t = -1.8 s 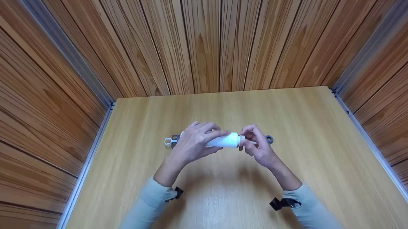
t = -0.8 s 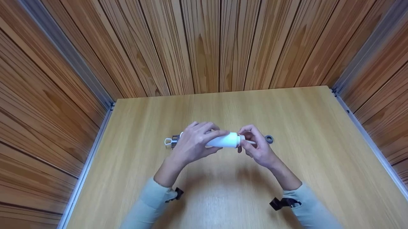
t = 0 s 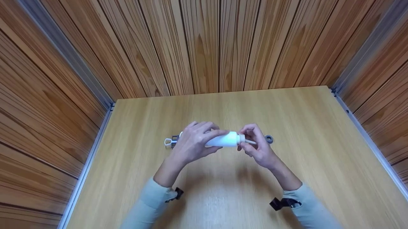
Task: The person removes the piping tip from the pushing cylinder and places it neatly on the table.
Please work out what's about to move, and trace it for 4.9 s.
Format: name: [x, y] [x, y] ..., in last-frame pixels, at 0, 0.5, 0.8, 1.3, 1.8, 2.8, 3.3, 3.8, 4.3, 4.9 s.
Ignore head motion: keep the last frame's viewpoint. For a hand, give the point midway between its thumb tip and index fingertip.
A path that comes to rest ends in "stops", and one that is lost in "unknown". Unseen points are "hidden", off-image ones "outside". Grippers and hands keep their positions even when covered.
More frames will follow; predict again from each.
white piping cylinder with beige collar: [212, 140] [212, 140] [212, 140] [212, 140] [213, 141] [213, 140] [212, 140] [207, 141] [198, 146] [190, 152]
white piping tip: [250, 141] [249, 141] [250, 142] [250, 143] [251, 142] [251, 142] [251, 143] [254, 141] [258, 139] [258, 141]
white screw ring: [242, 139] [242, 139] [243, 139] [243, 139] [244, 139] [244, 140] [245, 139] [246, 139] [251, 138] [251, 140]
left hand: [228, 141] [228, 141] [228, 140] [228, 141] [228, 141] [228, 141] [228, 140] [223, 142] [213, 147] [203, 151]
right hand: [244, 139] [244, 141] [245, 140] [244, 141] [246, 140] [246, 141] [246, 140] [251, 140] [255, 139] [256, 141]

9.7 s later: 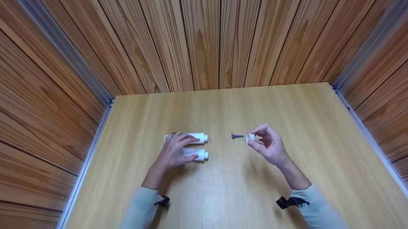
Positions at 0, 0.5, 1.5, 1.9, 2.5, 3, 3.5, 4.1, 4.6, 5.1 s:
white piping tip: [258, 137] [249, 147] [240, 149] [239, 148] [231, 145] [231, 142] [232, 142] [228, 144] stops
white screw ring: [250, 138] [241, 143] [233, 146] [232, 146] [224, 142] [223, 140] [225, 142] stops
left hand: [202, 149] [216, 144] [234, 148] [233, 147] [224, 143] stops
right hand: [253, 139] [244, 144] [237, 149] [237, 146] [239, 146] [239, 146] [240, 145] [237, 146] [236, 145] [238, 140]

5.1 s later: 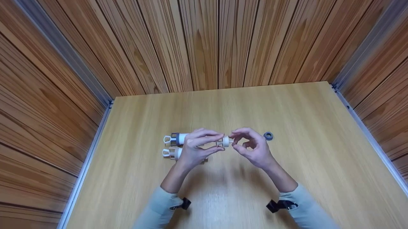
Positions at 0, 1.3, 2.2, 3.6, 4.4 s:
white piping tip: [226, 142] [225, 143] [219, 147] [245, 147] [243, 147]
white screw ring: [226, 142] [232, 142] [236, 143] [266, 143] [269, 144]
left hand: [226, 143] [228, 143] [222, 148] [247, 148] [245, 147]
right hand: [237, 140] [238, 143] [242, 144] [272, 145] [274, 145]

